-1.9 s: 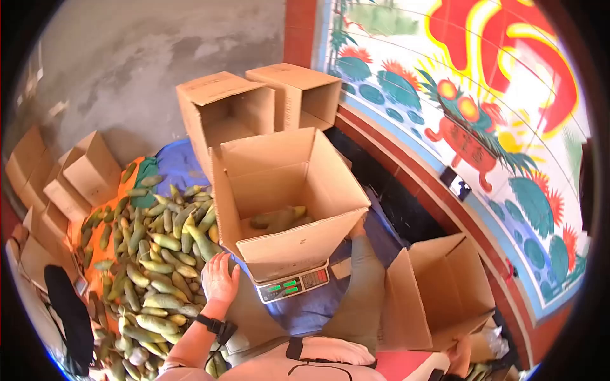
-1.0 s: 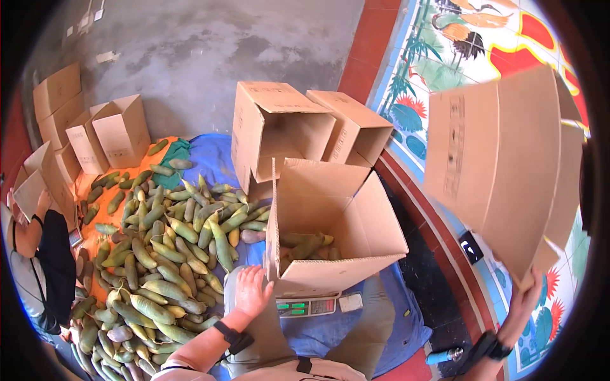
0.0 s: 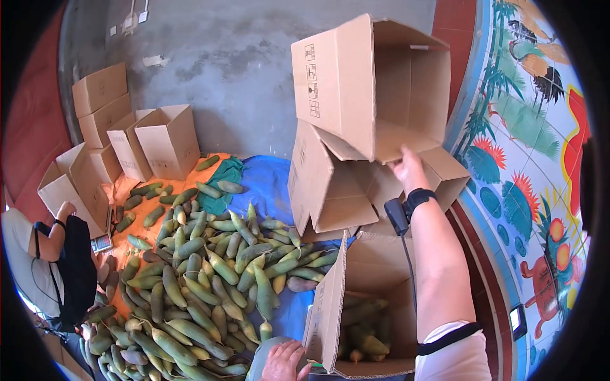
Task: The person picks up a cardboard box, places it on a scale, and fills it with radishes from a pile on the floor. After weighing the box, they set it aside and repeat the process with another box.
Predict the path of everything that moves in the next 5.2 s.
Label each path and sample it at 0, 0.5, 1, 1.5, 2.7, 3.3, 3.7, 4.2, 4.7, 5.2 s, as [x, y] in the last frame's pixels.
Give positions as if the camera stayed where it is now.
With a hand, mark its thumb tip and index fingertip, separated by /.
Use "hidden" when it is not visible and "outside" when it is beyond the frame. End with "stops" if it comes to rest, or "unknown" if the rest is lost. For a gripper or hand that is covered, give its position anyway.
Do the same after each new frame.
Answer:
empty cardboard box: [372, 90] [374, 121] [369, 113] stops
left hand: [311, 366]/[303, 349] [313, 368]/[305, 352] [317, 370]/[308, 354] [313, 368]/[304, 353] [313, 370]/[313, 359] [308, 357]/[308, 344] [312, 368]/[315, 357] [308, 369]/[311, 358] [309, 369]/[313, 359] [306, 365]/[307, 353]
right hand: [402, 143]/[398, 142] [392, 184]/[388, 183] [368, 171]/[368, 169] [345, 173]/[346, 167] outside unknown

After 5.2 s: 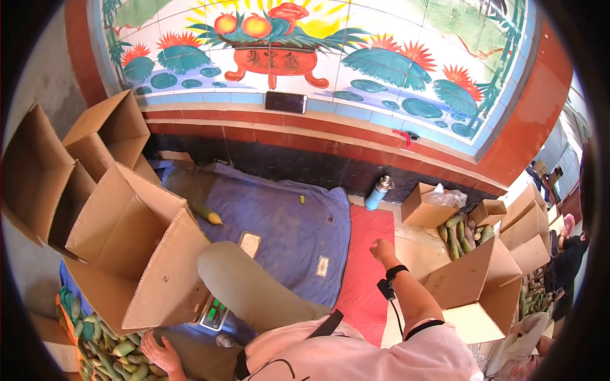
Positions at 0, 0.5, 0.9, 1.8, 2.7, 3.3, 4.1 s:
cardboard box with a batch of radishes: [138, 252] [138, 252] [138, 252] [141, 248] [318, 197] [383, 237] [341, 247]
left hand: [161, 338]/[149, 333] [138, 338]/[132, 334] [93, 321]/[96, 316] [97, 291]/[100, 298] [246, 208]/[242, 218] [280, 234]/[283, 236] [164, 326]/[154, 322]
right hand: [373, 247]/[374, 243] [297, 226]/[296, 224] [200, 184]/[203, 191] [179, 193]/[175, 190] [392, 196]/[397, 197] [436, 233]/[443, 233] [206, 121]/[206, 126]

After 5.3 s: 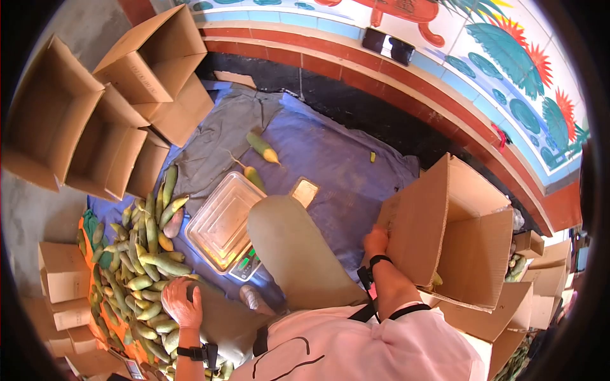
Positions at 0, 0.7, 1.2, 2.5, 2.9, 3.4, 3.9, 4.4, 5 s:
cardboard box with a batch of radishes: [446, 233] [467, 240] [466, 241] [466, 231] [455, 228] stops
open cardboard box marked 2: [486, 324] [486, 324] [486, 324] [486, 324] [491, 329] [500, 328] [495, 345] hidden hidden
left hand: [198, 288]/[189, 285] [198, 288]/[192, 287] [201, 284]/[197, 283] [189, 262]/[185, 264] [195, 276]/[185, 271] [193, 274]/[185, 269] [193, 274]/[185, 265] [190, 268]/[184, 266] [184, 274]/[180, 273]
right hand: [371, 233]/[372, 230] [406, 225]/[408, 226] [393, 264]/[395, 264] [529, 268]/[537, 263] [495, 311]/[493, 312] [498, 306]/[497, 308] [512, 328]/[510, 328] unknown

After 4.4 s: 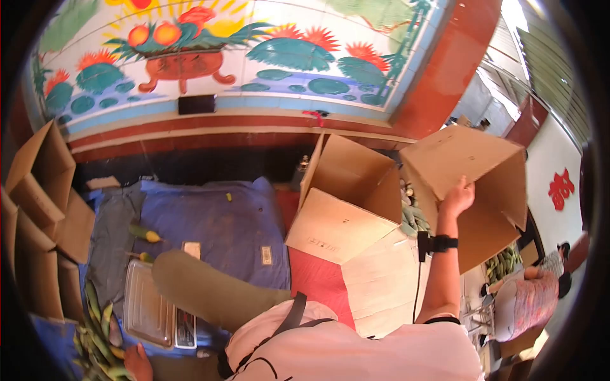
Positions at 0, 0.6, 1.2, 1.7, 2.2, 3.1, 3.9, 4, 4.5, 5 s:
open cardboard box marked 2: [467, 195] [373, 117] [143, 172] [93, 238] [93, 255] [100, 273] [94, 270] [99, 277] stops
left hand: [138, 344]/[134, 348] [135, 349]/[134, 352] [136, 354]/[134, 358] [141, 359]/[103, 355] [143, 351]/[113, 344] [148, 358]/[132, 359] [144, 360]/[123, 355] [139, 364]/[119, 361] outside outside
right hand: [464, 176]/[465, 174] [468, 151]/[464, 145] [371, 105]/[346, 89] [69, 217]/[71, 211] [57, 274]/[62, 270] [109, 280]/[102, 272] [106, 274]/[85, 266] [117, 263]/[101, 255] [166, 262]/[160, 259] [167, 260]/[160, 257]

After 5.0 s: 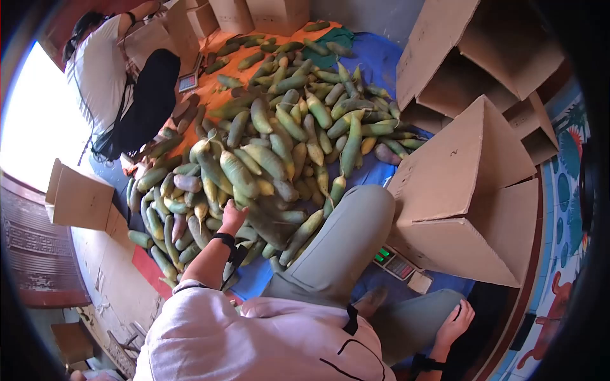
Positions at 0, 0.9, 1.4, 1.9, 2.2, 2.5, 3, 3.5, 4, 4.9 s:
green radish with a pale tip: hidden [213, 271] [210, 267] [218, 264] [267, 237] [313, 295] [512, 211] hidden hidden hidden
long green radish: hidden [233, 256] [233, 256] [233, 256] [233, 256] [233, 256] [233, 256] [237, 255] [239, 254] [280, 210]
left hand: [248, 208]/[234, 200] [202, 271]/[192, 266] [221, 271]/[211, 273] [225, 265]/[223, 268] [268, 256]/[271, 235] [306, 306]/[327, 277] [225, 252]/[224, 253] [236, 263]/[224, 257] [238, 261]/[228, 259] [268, 231]/[258, 210]
right hand: [459, 307]/[464, 302] [461, 304]/[465, 297] [460, 301]/[464, 295] [454, 297]/[458, 289] [420, 280]/[426, 262] [353, 300]/[340, 275] [525, 234]/[535, 220] [480, 229]/[472, 231] [476, 227]/[467, 240] [519, 214]/[514, 209]

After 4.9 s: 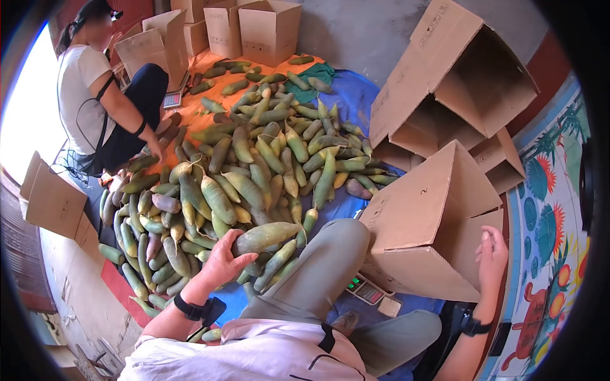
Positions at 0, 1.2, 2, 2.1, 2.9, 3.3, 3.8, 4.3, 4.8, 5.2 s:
long green radish: [266, 237] [468, 262] hidden hidden hidden hidden hidden hidden hidden hidden
thick grey-green radish: [176, 256] [176, 256] [177, 255] [178, 255] [177, 255] [223, 264] [343, 311] [484, 245] [462, 249] hidden
left hand: [257, 257]/[247, 236] [197, 274]/[190, 268] [190, 270]/[177, 268] [190, 271]/[178, 270] [188, 258]/[181, 264] [221, 271]/[224, 270] [325, 330]/[345, 305] [249, 252]/[252, 250] [189, 298]/[187, 300] [194, 307]/[186, 306]
right hand: [481, 236]/[477, 233] [471, 269]/[476, 255] [480, 260]/[476, 259] [480, 261]/[477, 260] [483, 262]/[479, 262] [485, 260]/[483, 258] [368, 327]/[393, 277] [498, 269]/[514, 251] [456, 254]/[460, 238] [455, 244]/[453, 245]

